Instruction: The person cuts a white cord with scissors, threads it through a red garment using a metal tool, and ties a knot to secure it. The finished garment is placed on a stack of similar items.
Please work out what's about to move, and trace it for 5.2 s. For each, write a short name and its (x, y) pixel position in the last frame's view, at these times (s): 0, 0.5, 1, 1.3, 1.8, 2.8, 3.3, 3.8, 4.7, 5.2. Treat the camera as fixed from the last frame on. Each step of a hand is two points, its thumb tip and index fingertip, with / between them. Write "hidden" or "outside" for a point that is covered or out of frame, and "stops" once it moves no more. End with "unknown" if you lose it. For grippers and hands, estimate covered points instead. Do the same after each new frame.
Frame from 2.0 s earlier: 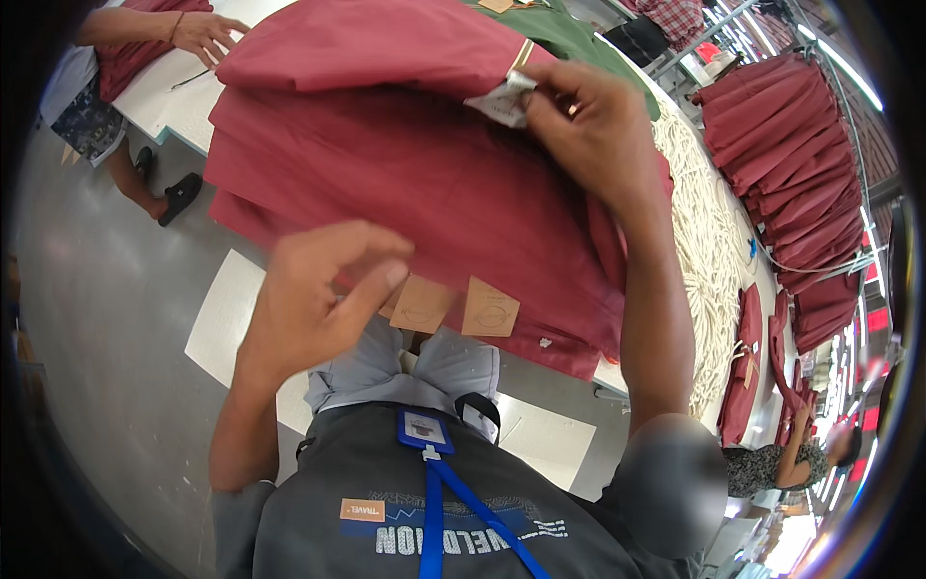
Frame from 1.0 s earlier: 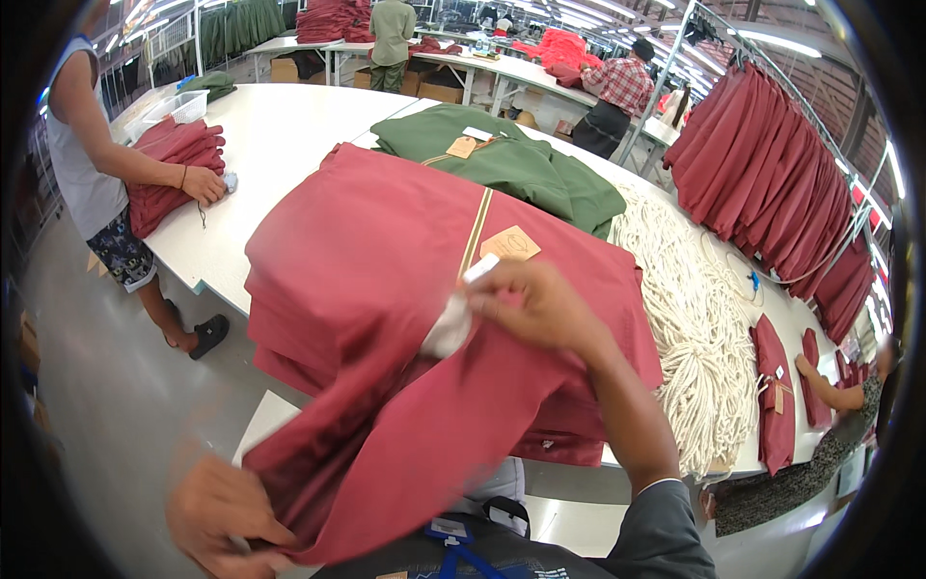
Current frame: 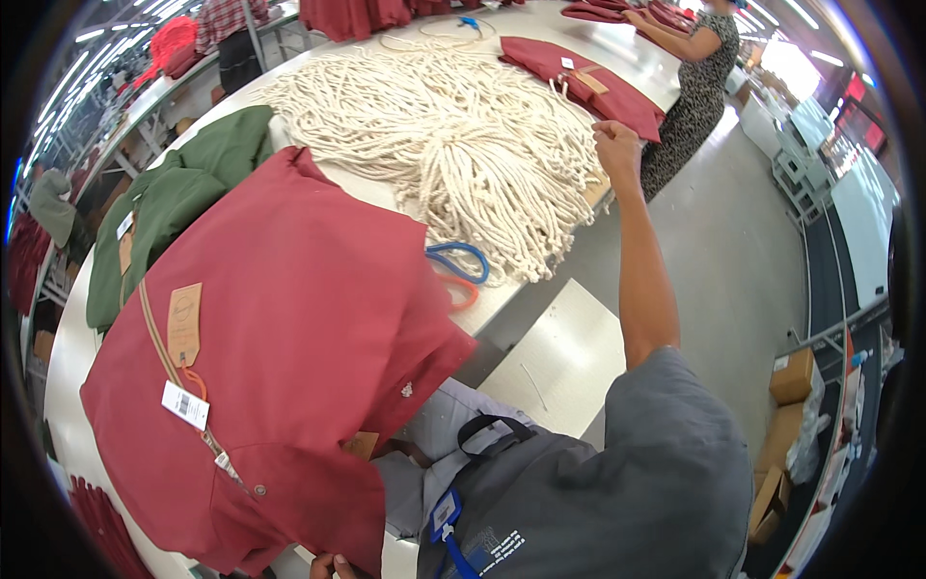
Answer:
red hooded jacket with tags: (268, 355) (272, 357) (271, 357) (268, 357) (255, 370) stops
white cord: hidden (566, 128) (576, 102) (572, 70) (484, 4) (369, 354) (371, 372) (381, 348) (411, 319) (421, 302)
left hand: (339, 555)/(332, 553) (333, 551)/(324, 555) (332, 547)/(328, 549) (304, 553)/(306, 554) (232, 559)/(223, 545) (255, 413)/(284, 388) (335, 473)/(346, 491) (345, 478)/(348, 478) (345, 463)/(348, 454) (367, 466)/(353, 446)
right hand: (595, 130)/(591, 126) (571, 141)/(571, 143) (596, 94)/(592, 99) (605, 57)/(596, 68) outside (395, 403)/(381, 393) (327, 475)/(296, 452) (338, 459)/(327, 452) (362, 456)/(353, 454) (381, 460)/(367, 458)

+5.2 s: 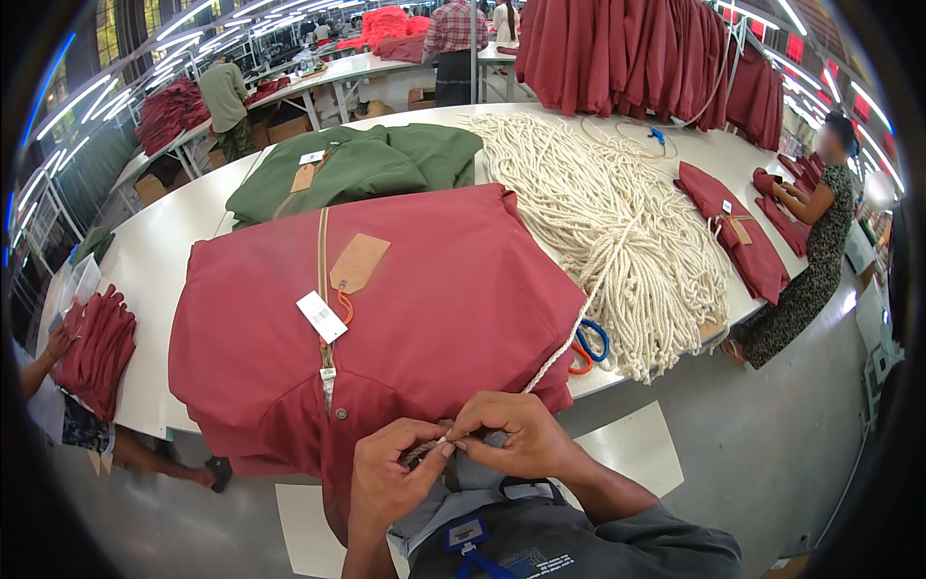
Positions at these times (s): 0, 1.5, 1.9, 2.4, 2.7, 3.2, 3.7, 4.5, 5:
white cord: (564, 345) (559, 362) (563, 366) (563, 368) (559, 371) (558, 363) (556, 361) (570, 379) (567, 383)
scissors with orange and blue handles: (586, 345) (580, 335) (675, 417) (581, 424) (592, 427) (609, 443) (567, 481) (560, 482) (580, 482)
left hand: (446, 444)/(445, 424) (492, 429)/(494, 424) (508, 422)/(519, 426) (526, 441)/(532, 451) (525, 450)/(527, 460) (540, 443)/(542, 446) (540, 436)/(544, 432) (537, 443)/(538, 443) (543, 448)/(547, 449)
right hand: (463, 444)/(456, 436) (582, 353)/(591, 343) (665, 434)/(673, 428) (522, 458)/(525, 431) (527, 457)/(526, 450) (564, 456)/(574, 457) (536, 509)/(562, 484) (532, 506)/(566, 492) (552, 504)/(576, 492)

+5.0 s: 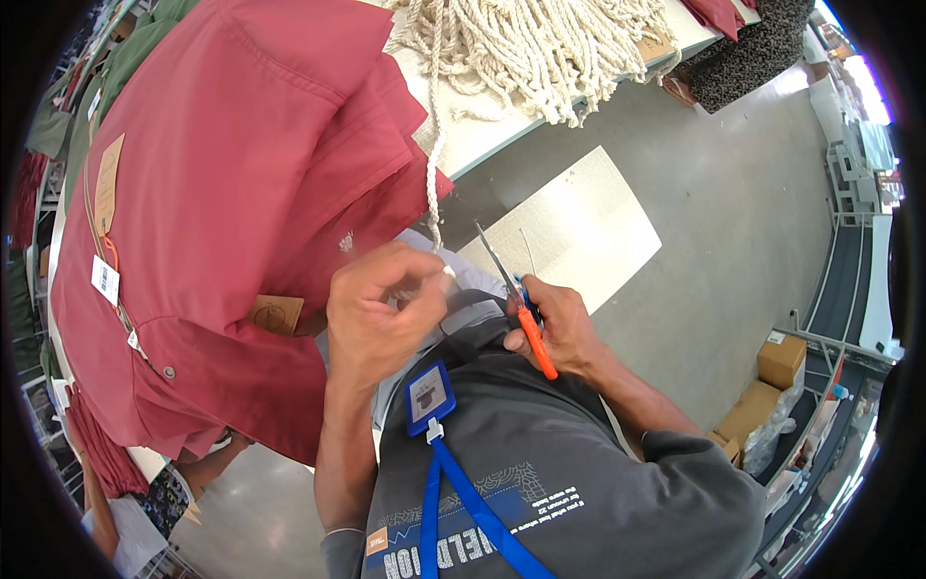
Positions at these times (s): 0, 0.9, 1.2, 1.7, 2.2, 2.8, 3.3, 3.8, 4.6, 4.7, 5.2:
white cord: (433, 162) (433, 164) (433, 163) (432, 160) (414, 167) (296, 320) (748, 280) (649, 216) (61, 329) (70, 318) (101, 352)
scissors with orange and blue handles: (518, 301) (504, 306) (504, 305) (583, 260) (581, 265) (550, 304) stops
left hand: (435, 278)/(440, 278) (436, 286)/(435, 283) (434, 278)/(433, 284) (411, 268)/(432, 243) (381, 283)/(392, 224) (262, 432)/(220, 312) (410, 392)/(408, 371) (368, 421)/(386, 420) (110, 463)/(104, 449) (110, 455)/(104, 438) (191, 466)/(184, 406)
right hand: (488, 347)/(522, 310) (481, 353)/(526, 315) (483, 346)/(530, 316) (567, 280)/(584, 283) (572, 294)/(594, 283) (359, 492)/(350, 468) unknown

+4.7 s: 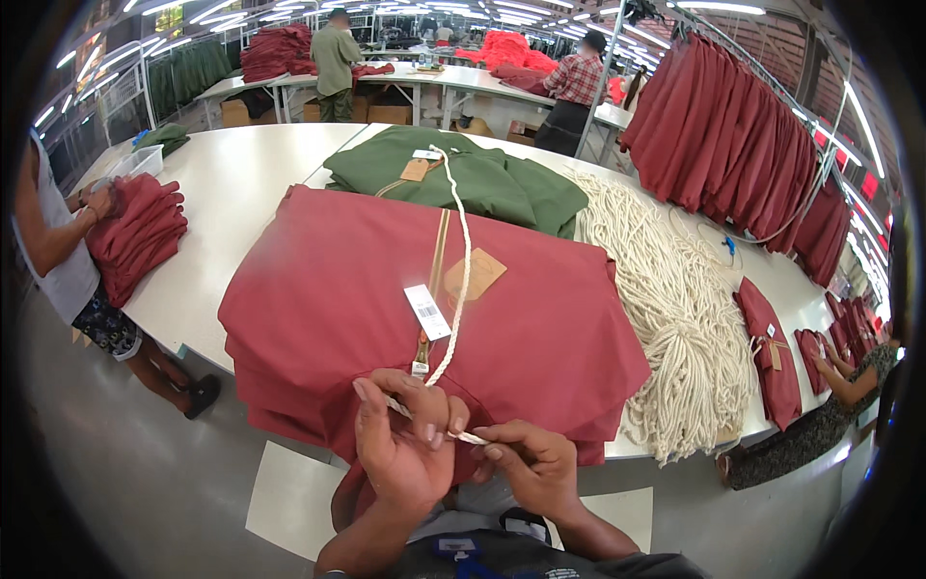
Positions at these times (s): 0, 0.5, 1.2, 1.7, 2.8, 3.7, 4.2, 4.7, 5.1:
white cord: (457, 318) (463, 365) (461, 345) (509, 358) (497, 361) (457, 327) (455, 328) (454, 333) (452, 350)
thin metal threading tool: (569, 525) (569, 525) (569, 525) (569, 525) (569, 525) (557, 473) (541, 414) (541, 400) (505, 386)
left hand: (346, 380)/(405, 389) (538, 476)/(528, 452) (523, 429)/(521, 429) (556, 466)/(553, 460) (543, 479)/(544, 472) (543, 478)/(546, 466) (491, 453)/(488, 442) (473, 438)/(479, 428) (446, 427)/(460, 409)
right hand: (485, 449)/(476, 426) (643, 419)/(638, 422) (538, 419)/(526, 413) (573, 464)/(577, 462) (553, 544)/(554, 548) (591, 482)/(609, 447) (506, 444)/(518, 437) (533, 406)/(537, 402) (503, 387)/(503, 388)

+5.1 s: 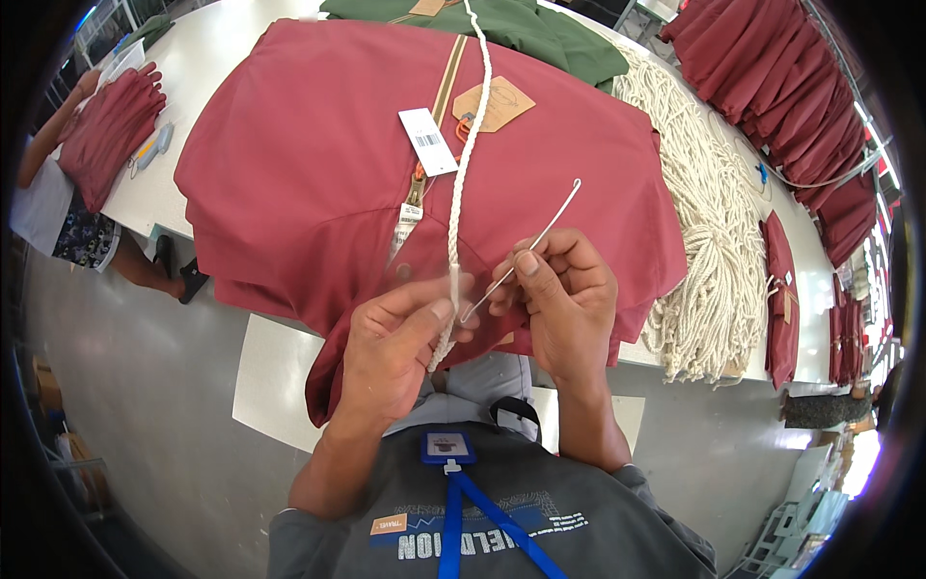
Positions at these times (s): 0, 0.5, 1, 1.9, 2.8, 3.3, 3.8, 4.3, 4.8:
white cord: (457, 195) (457, 196) (457, 195) (457, 194) (458, 193) (457, 195) (458, 186) (444, 207) (453, 147)
thin metal threading tool: (524, 252) (520, 245) (517, 241) (528, 237) (522, 228) (515, 229) (509, 214) (585, 214) (557, 202)
left hand: (440, 300)/(461, 277) (448, 301)/(460, 288) (448, 295)/(464, 287) (452, 301)/(462, 293) (472, 312)/(484, 292) (469, 314)/(482, 300) (463, 314)/(484, 328) (469, 352)/(477, 340) (400, 320)/(378, 285)
right hand: (522, 253)/(521, 253) (520, 240)/(517, 243) (513, 238)/(514, 246) (533, 232)/(529, 241) (515, 234)/(521, 243) (503, 243)/(509, 248) (491, 304)/(483, 300) (544, 298)/(534, 293) (552, 176)/(541, 173)

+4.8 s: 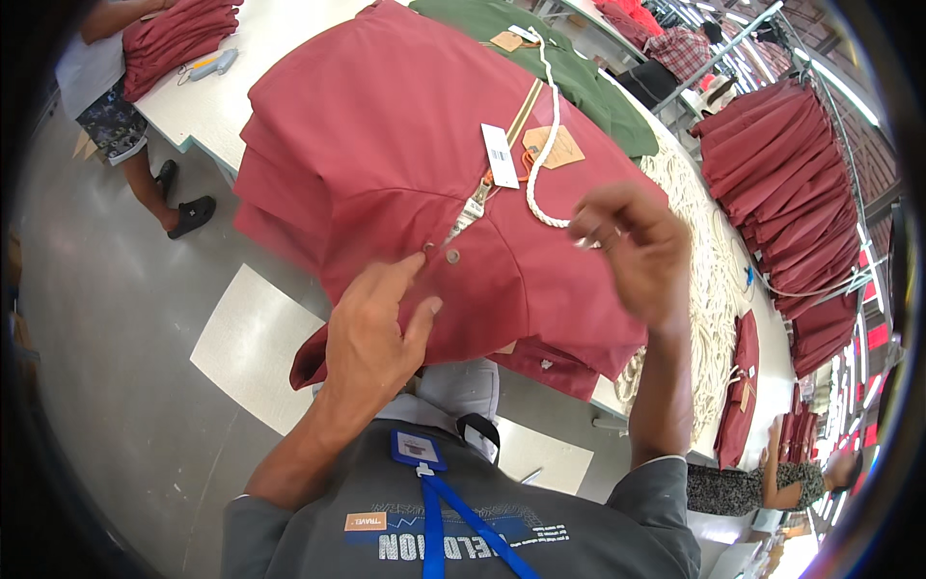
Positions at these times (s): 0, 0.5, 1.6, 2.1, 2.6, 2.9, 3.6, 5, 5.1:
red hooded jacket with tags: (434, 181) (437, 192) (468, 187) (474, 187) (468, 189) (469, 190) (469, 182) (464, 186) (462, 187)
white cord: (535, 166) (532, 179) (540, 177) (543, 170) (538, 173) (540, 175) (542, 178) (554, 172) (552, 172)
thin metal threading tool: (590, 239) (531, 252) (468, 262) (469, 259) hidden hidden hidden hidden hidden
left hand: (428, 301)/(420, 262) (458, 274)/(454, 266) (450, 272)/(446, 269) (446, 271)/(447, 266) (435, 262)/(433, 256) (422, 255)/(425, 253) (381, 304)/(382, 295) (383, 291)/(387, 280) (377, 290)/(382, 280)
right hand: (604, 213)/(596, 209) (604, 260)/(596, 256) (479, 273)/(481, 253) (472, 271)/(474, 260) (459, 265)/(461, 254) (458, 278)/(449, 261) (473, 267)/(470, 248) (477, 271)/(476, 260) (469, 273)/(470, 258)

